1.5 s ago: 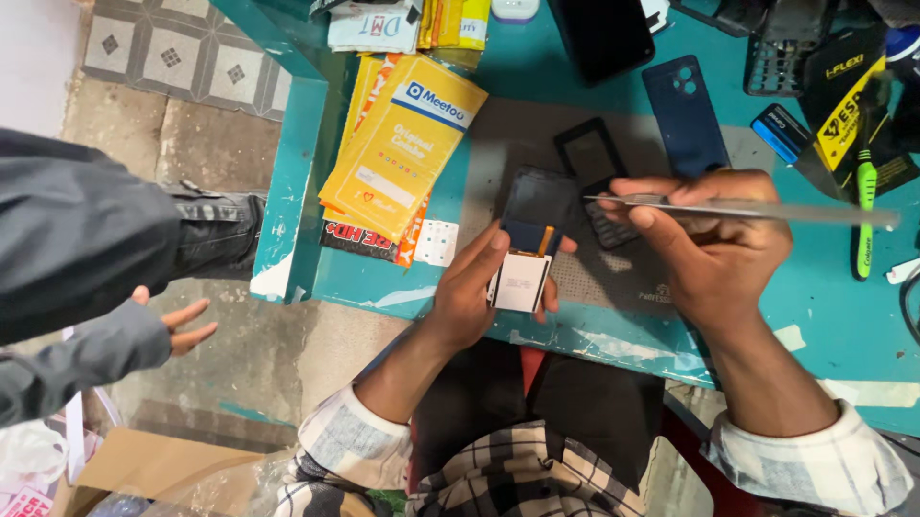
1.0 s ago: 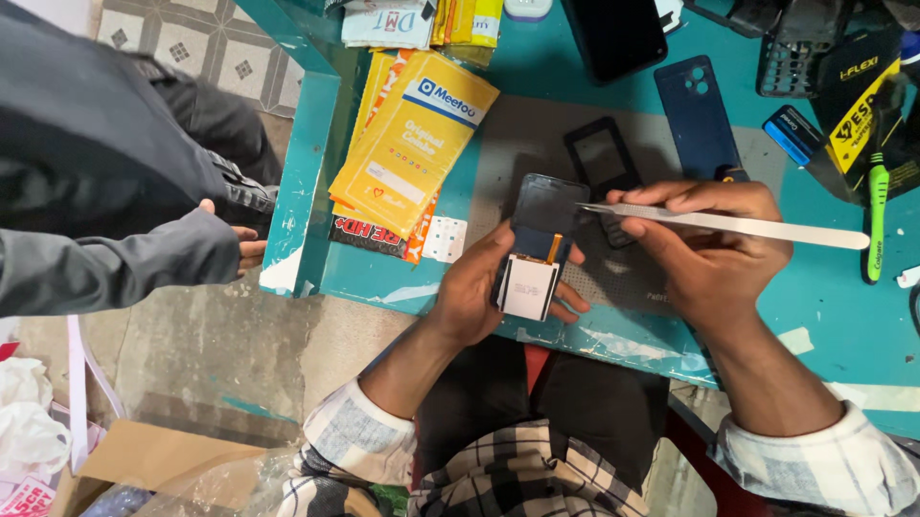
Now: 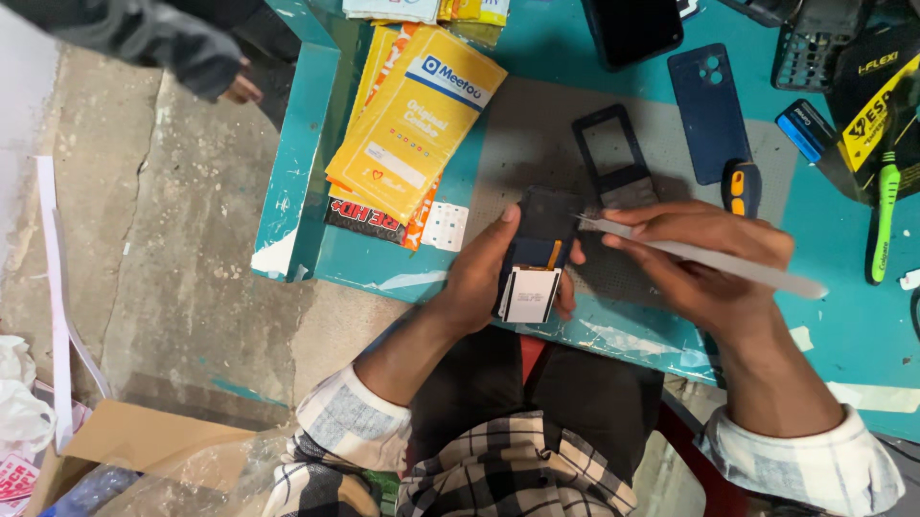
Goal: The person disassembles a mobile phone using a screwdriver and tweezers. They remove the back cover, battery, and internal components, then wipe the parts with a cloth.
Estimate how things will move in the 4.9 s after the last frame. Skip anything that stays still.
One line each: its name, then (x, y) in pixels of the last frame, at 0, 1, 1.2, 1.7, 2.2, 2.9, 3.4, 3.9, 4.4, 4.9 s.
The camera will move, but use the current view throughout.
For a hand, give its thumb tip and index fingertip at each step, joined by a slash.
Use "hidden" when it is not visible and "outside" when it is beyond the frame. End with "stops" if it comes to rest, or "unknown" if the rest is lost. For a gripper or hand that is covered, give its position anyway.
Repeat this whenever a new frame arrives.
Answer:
opened dark phone body with white-backed display: (539, 256) (536, 262) (539, 260) (524, 257) (527, 266) (537, 265) (553, 263) (559, 259) (563, 268) (584, 271)
long metal tweezers: (701, 254) (714, 250) (704, 255) (699, 242) (716, 226) (714, 197) (734, 238) (699, 284) (740, 205) (767, 195)
small black plastic cover plate: (549, 214) (549, 219) (551, 217) (536, 211) (540, 223) (552, 226) (570, 225) (571, 224) (578, 242) (598, 247)
left hand: (506, 206)/(573, 249) (507, 206)/(574, 263) (508, 205)/(576, 260) (491, 198)/(564, 260) (491, 209)/(567, 268) (512, 218)/(573, 216) (531, 224)/(581, 191) (540, 231)/(585, 193) (552, 248)/(589, 210) (565, 244)/(606, 214)
right hand: (617, 242)/(641, 227) (619, 241)/(660, 218) (614, 243)/(645, 228) (616, 240)/(645, 223) (628, 226)/(670, 213) (625, 206)/(697, 189) (615, 218)/(691, 212) (597, 243)/(656, 234) (629, 222)/(703, 200) (652, 222)/(724, 193)

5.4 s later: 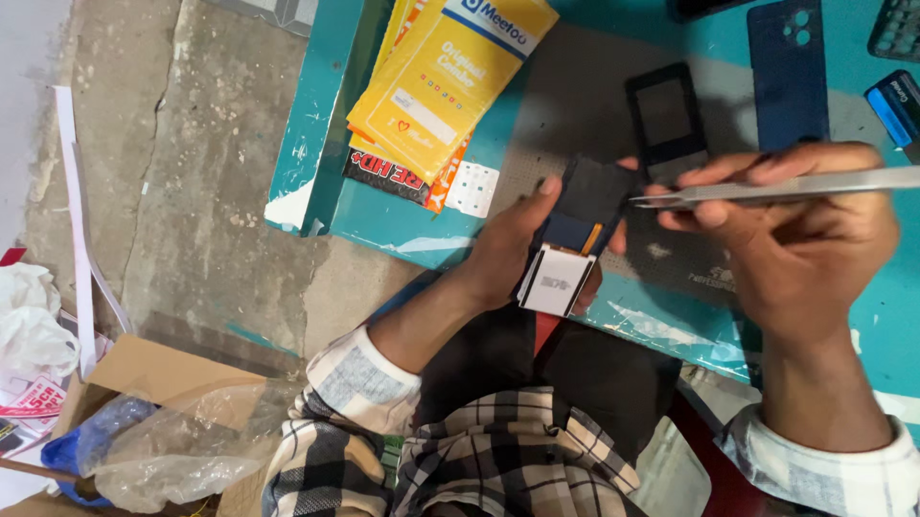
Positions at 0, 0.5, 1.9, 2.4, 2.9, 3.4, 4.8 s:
opened dark phone body with white-backed display: (575, 237) (662, 131) (620, 84) (627, 88) (641, 97) (643, 98) (611, 70)
long metal tweezers: (776, 190) (809, 252) (647, 175) (694, 170) (680, 170) (719, 160) (805, 167)
small black plastic cover plate: (594, 191) (689, 57) (639, 23) (650, 26) (667, 36) (667, 36) (632, 9)
left hand: (546, 174)/(624, 169) (632, 42)/(713, 54) outside/(667, 2) outside/(681, 7) outside/(699, 19) outside/(701, 15) outside
right hand: (712, 196)/(766, 181) (734, 195)/(778, 182) (617, 135)/(630, 125) (638, 139)/(654, 124) (642, 137)/(643, 119) (651, 148)/(667, 120) (752, 140)/(785, 117)

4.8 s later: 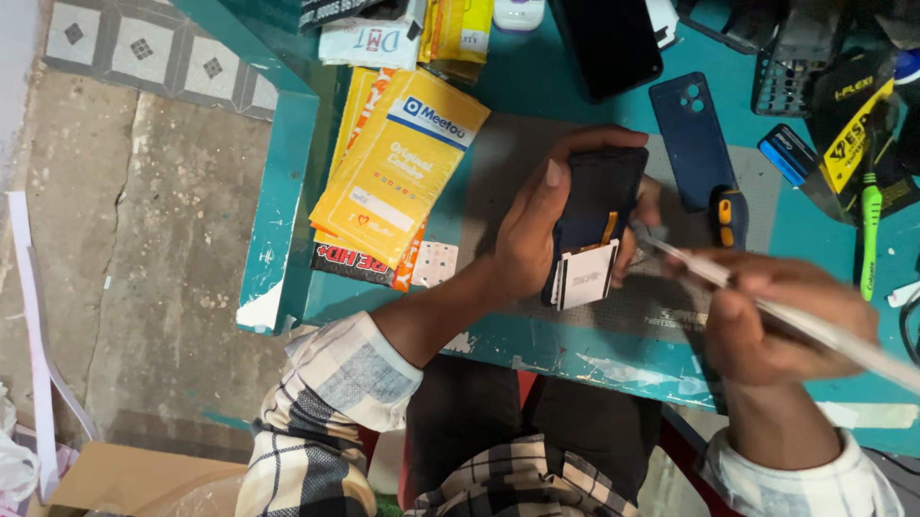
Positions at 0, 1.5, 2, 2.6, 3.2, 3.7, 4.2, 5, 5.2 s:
opened dark phone body with white-backed display: (595, 227) (652, 236) (654, 240) (662, 246) (654, 244) (655, 248) (626, 232) stops
long metal tweezers: (776, 307) (739, 238) (734, 208) (748, 205) (745, 194) (740, 188) (750, 186) (776, 198) (776, 198)
small black plastic cover plate: (605, 180) (603, 215) (607, 201) (631, 208) (634, 206) (633, 206) (614, 175) (626, 190) (636, 186)
left hand: (549, 171)/(627, 149) (621, 248)/(688, 176) (620, 184)/(693, 175) (638, 198)/(703, 187) (643, 199)/(705, 177) (634, 186)/(713, 170) (596, 161)/(685, 154) (606, 171)/(672, 178) (602, 163)/(681, 163)
right hand: (726, 282)/(750, 262) (750, 227)/(765, 213) (765, 214)/(766, 200) (768, 209)/(769, 213) (758, 191)/(757, 196) (763, 189)/(753, 195) (763, 213)/(778, 225) (660, 232)/(697, 182) (693, 219)/(712, 204)

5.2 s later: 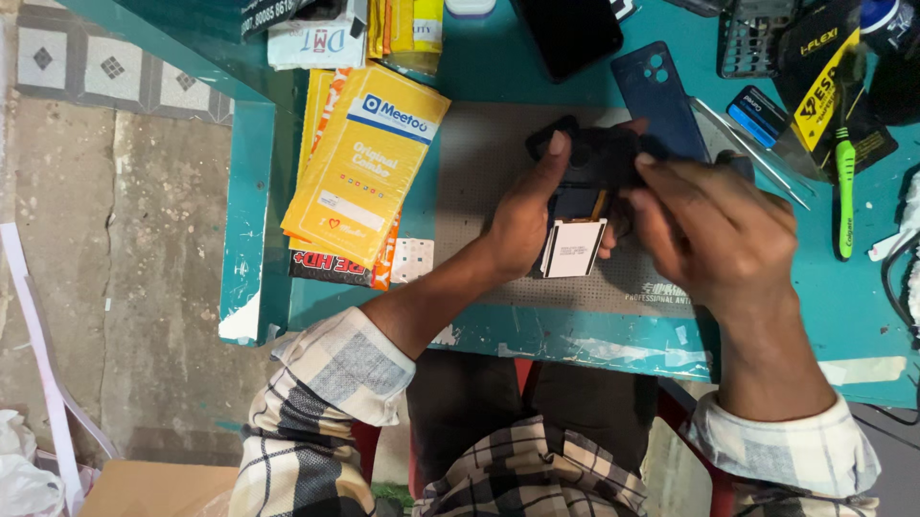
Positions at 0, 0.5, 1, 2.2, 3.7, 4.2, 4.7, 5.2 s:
opened dark phone body with white-backed display: (582, 205) (574, 195) (576, 205) (529, 246) (567, 226) (547, 187) (551, 180) (529, 167)
small black plastic cover plate: (605, 158) (663, 203) (646, 283) (637, 290) stops
left hand: (550, 139)/(632, 132) (529, 129)/(627, 136) (535, 134)/(629, 135) (471, 176)/(570, 168) (544, 162)/(605, 203) (501, 116)/(595, 113) (506, 116)/(592, 109) (473, 108)/(569, 96)
right hand: (642, 185)/(656, 169) (712, 212)/(710, 204) (670, 281)/(673, 274) (561, 356)/(564, 289) (588, 197)/(612, 162) (571, 280)/(560, 276) (560, 274)/(557, 256) (748, 135)/(746, 122)

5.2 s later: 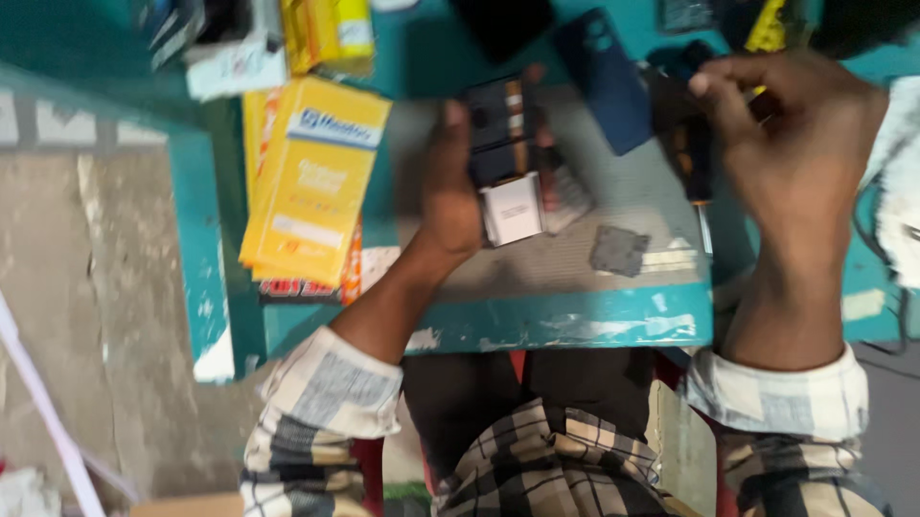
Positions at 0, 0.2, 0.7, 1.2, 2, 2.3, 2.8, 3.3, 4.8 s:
opened dark phone body with white-backed display: (505, 159) (496, 177) (513, 191) (502, 169) (520, 174) (519, 172) (509, 164) (509, 183) (476, 391)
long metal tweezers: (713, 124) (713, 124) (738, 121) (694, 139) (676, 132) (664, 130) (663, 138) (772, 98) hidden
left hand: (441, 111)/(532, 84) (433, 117)/(530, 88) (461, 140)/(542, 108) (447, 132)/(525, 83) (474, 150)/(543, 90) (463, 143)/(541, 85) (504, 144)/(535, 96) (543, 185)/(540, 103) (499, 396)/(522, 332)
right hand: (708, 98)/(704, 85) (723, 136)/(740, 112) (687, 137)/(713, 120) (636, 144)/(664, 127) (635, 142)/(657, 117) (641, 138)/(652, 118) (639, 156)/(648, 135) (784, 100)/(766, 53) (693, 267)/(730, 242)

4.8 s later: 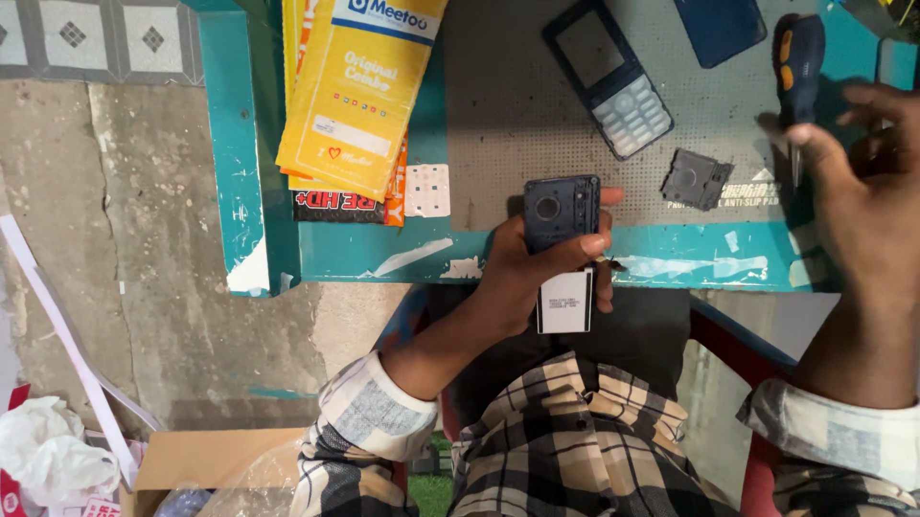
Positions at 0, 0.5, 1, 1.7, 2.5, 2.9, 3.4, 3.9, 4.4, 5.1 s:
opened dark phone body with white-backed display: (563, 251) (549, 242) (551, 245) (537, 233) (538, 244) (548, 245) (545, 260) (548, 257) (548, 243) (540, 250)
green toothbrush: outside outside (856, 2) (646, 104) (641, 98) (674, 92) (667, 113) (729, 137) (656, 189) (647, 176)
left hand: (596, 245)/(613, 197) (588, 233)/(598, 186) (581, 240)/(603, 188) (572, 234)/(576, 219) (576, 252)/(578, 236) (587, 256)/(585, 236) (586, 264)/(587, 250) (581, 259)/(597, 197) (580, 240)/(588, 177) (579, 250)/(575, 233)
right hand: (793, 149)/(843, 117) (900, 80)/outside unknown

